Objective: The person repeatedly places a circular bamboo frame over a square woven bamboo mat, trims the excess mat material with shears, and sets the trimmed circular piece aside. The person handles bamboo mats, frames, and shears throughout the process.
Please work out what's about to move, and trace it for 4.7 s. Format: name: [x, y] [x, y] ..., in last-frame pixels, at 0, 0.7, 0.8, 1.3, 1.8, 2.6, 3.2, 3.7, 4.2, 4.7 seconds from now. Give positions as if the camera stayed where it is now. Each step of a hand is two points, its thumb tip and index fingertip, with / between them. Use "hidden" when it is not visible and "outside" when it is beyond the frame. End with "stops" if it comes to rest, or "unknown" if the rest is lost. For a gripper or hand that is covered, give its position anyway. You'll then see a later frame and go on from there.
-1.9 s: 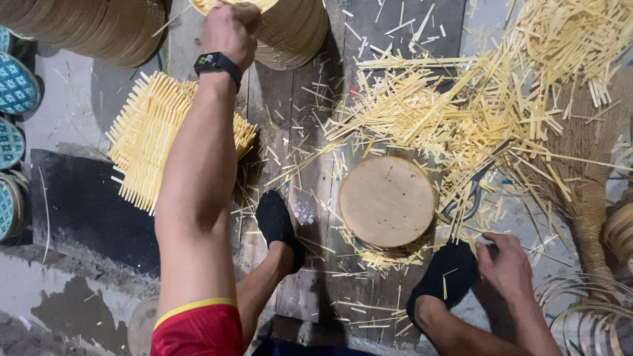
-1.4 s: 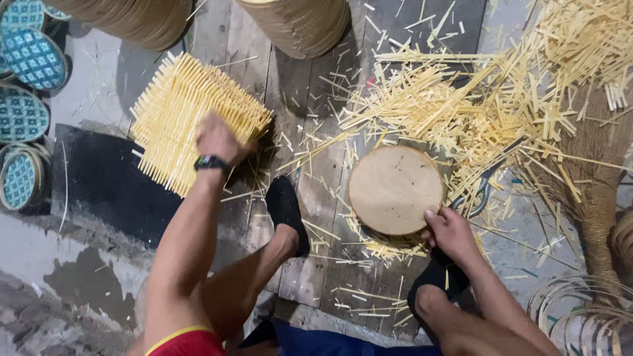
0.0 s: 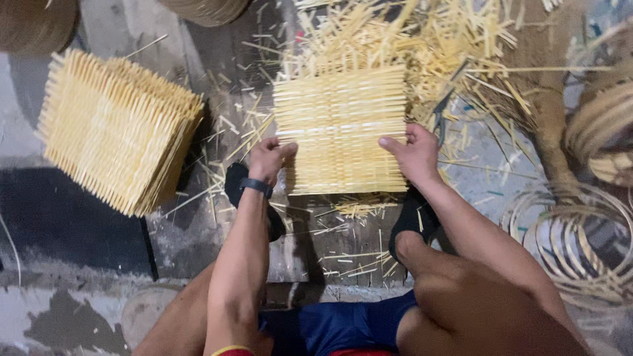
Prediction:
woven bamboo mat: [341, 132] [343, 148] [343, 148] [343, 148] [343, 148] [343, 148] [343, 148] [339, 135] stops
thin bamboo hoop: hidden hidden hidden [464, 137] [389, 165] [336, 123] [340, 122] [342, 136] stops
left hand: [294, 147]/[285, 143] [236, 135]/[230, 129] [239, 132]/[232, 127] [312, 99]/[358, 103] [298, 127]/[312, 154] [249, 109]/[259, 136] [272, 127]/[283, 122] [293, 141]/[288, 134] stops
right hand: [382, 141]/[389, 132] outside outside outside [452, 72]/[469, 109] [431, 129]/[412, 173] [403, 123]/[404, 110] [391, 131]/[393, 123] stops

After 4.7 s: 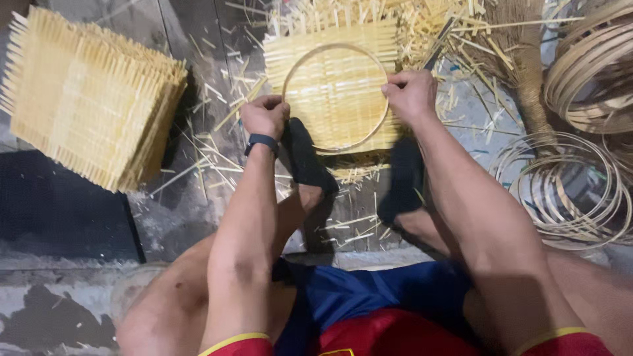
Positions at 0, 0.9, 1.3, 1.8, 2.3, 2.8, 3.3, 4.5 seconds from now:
woven bamboo mat: [333, 89] [357, 90] [348, 92] [344, 100] [345, 104] [342, 108] [369, 52] [359, 98]
thin bamboo hoop: [335, 97] [355, 101] [348, 95] [343, 104] [344, 105] [342, 107] [365, 50] [357, 100]
round wooden mold with handle: hidden hidden hidden hidden hidden hidden [369, 63] [359, 98]
left hand: [286, 105]/[283, 100] [331, 47]/[329, 43] [328, 42]/[327, 47] [328, 51]/[316, 45] [292, 86]/[294, 98] [296, 88]/[295, 98] [339, 77]/[328, 51] [306, 99]/[295, 83]
right hand: [386, 87]/[390, 80] [322, 152]/[320, 113] [346, 48]/[352, 51] [338, 24]/[332, 33] [301, 67]/[321, 64] [311, 58]/[321, 53] [567, 42]/[574, 35] [350, 122]/[336, 93]

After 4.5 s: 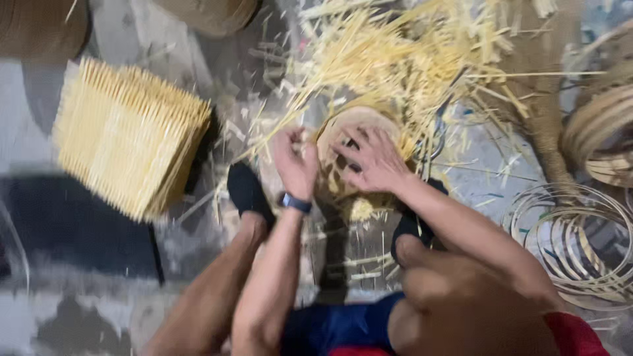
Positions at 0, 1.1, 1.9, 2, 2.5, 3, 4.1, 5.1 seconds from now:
woven bamboo mat: [358, 150] [365, 143] [369, 149] [373, 149] [368, 149] [366, 153] [366, 153] [360, 153]
thin bamboo hoop: [358, 150] [363, 142] [370, 146] [374, 143] [370, 148] [370, 149] [368, 152] [360, 154]
round wooden mold with handle: [360, 148] [363, 141] [372, 144] [375, 142] [372, 147] [371, 149] [369, 153] [361, 155]
large metal shears: [435, 124] [464, 140] [421, 128] [417, 122] [421, 121] [419, 120] [408, 120] [406, 123]
left hand: [309, 149]/[300, 135] [379, 169]/[344, 124] [397, 161]/[370, 126] [396, 163]/[372, 125] [386, 169]/[365, 127] [382, 173]/[357, 122] [381, 170]/[349, 126] [368, 176]/[356, 133]
right hand: [353, 169]/[339, 142] [448, 155]/[455, 165] [432, 140]/[453, 124] [434, 139]/[448, 123] [439, 135]/[450, 126] [438, 132]/[456, 122] [420, 135]/[444, 117] [423, 132]/[433, 122]

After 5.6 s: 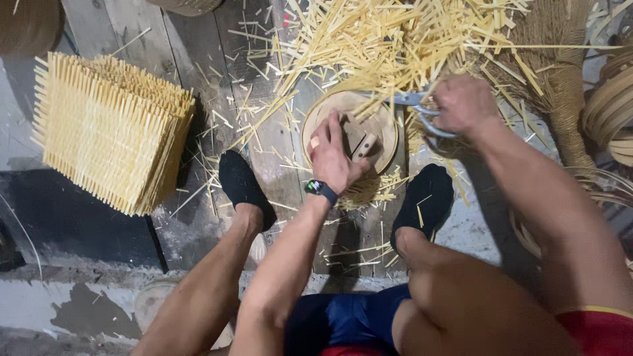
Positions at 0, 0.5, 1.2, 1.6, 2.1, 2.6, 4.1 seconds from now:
woven bamboo mat: [350, 135] [352, 137] [354, 140] [355, 138] [354, 139] [354, 141] [367, 150]
thin bamboo hoop: [350, 135] [352, 137] [354, 140] [355, 138] [354, 139] [354, 141] [367, 150]
round wooden mold with handle: [350, 135] [352, 137] [354, 140] [355, 138] [354, 139] [354, 141] [367, 150]
large metal shears: [413, 100] [422, 98] [399, 102] [427, 100] [476, 150] [458, 52] [467, 83]
pile of bamboo trimmings: [396, 38] [396, 38] [396, 38] [396, 38] [396, 38] [416, 21] hidden
left hand: [365, 161]/[331, 108] [354, 172]/[354, 112] [368, 182]/[369, 121] [355, 179]/[374, 125] [356, 178]/[374, 123] [358, 158]/[342, 114] [335, 119]/[329, 121]
right hand: [432, 111]/[447, 104] [438, 108]/[455, 101] [427, 112]/[446, 100] [451, 113]/[465, 112] [501, 154]/[503, 149] [446, 74]/[462, 72] [408, 148]/[412, 144]

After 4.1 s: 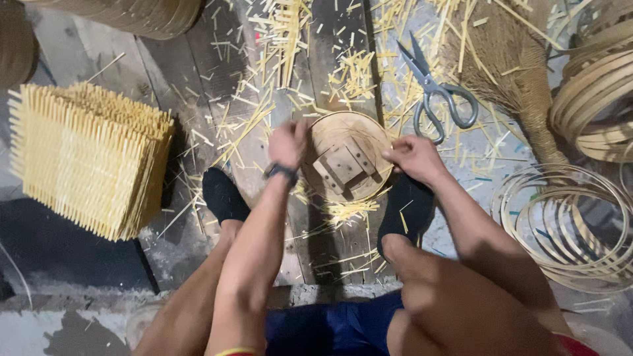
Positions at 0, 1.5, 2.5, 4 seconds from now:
woven bamboo mat: [346, 158] [340, 124] [334, 134] [326, 136]
thin bamboo hoop: [346, 158] [342, 124] [336, 134] [326, 136]
round wooden mold with handle: [346, 158] [353, 127] [343, 138] hidden
left hand: [312, 130]/[307, 132] [326, 167]/[314, 142] [305, 130]/[306, 120] [283, 131]/[273, 121]
right hand: [386, 153]/[390, 148] [350, 160]/[391, 101] [340, 162]/[375, 116] [400, 158]/[395, 163]

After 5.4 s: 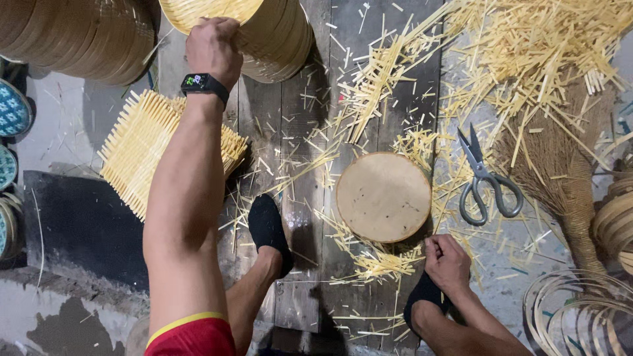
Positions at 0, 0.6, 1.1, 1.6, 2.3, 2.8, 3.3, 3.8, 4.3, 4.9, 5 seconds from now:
woven bamboo mat: [211, 6] hidden hidden hidden hidden [227, 17] stops
woven bamboo mat: [153, 153] [165, 146] [154, 156] [97, 129] [393, 191] [388, 184] [395, 194] stops
thin bamboo hoop: [211, 6] hidden hidden hidden hidden hidden hidden hidden hidden [231, 31] [231, 31]
thin bamboo hoop: hidden hidden hidden hidden hidden hidden [617, 344] [589, 309] [581, 303] [445, 207] [444, 216]
left hand: [230, 36]/[239, 26] [206, 180]/[180, 160] [167, 188]/[170, 197] [94, 155]/[105, 150] [364, 234]/[361, 214] [335, 190]/[325, 189] [306, 172]/[296, 166] [302, 180]/[293, 170] [347, 190]/[344, 176] [361, 174]/[378, 177] [359, 176]/[374, 179]
right hand: [428, 241]/[431, 241] [427, 237]/[431, 237] [428, 237]/[432, 237] [425, 236]/[430, 237] [426, 201]/[430, 189] [432, 199]/[450, 189] outside [532, 331]/[546, 324] [538, 304]/[544, 301] [525, 262]/[529, 243] [541, 220]/[517, 219]

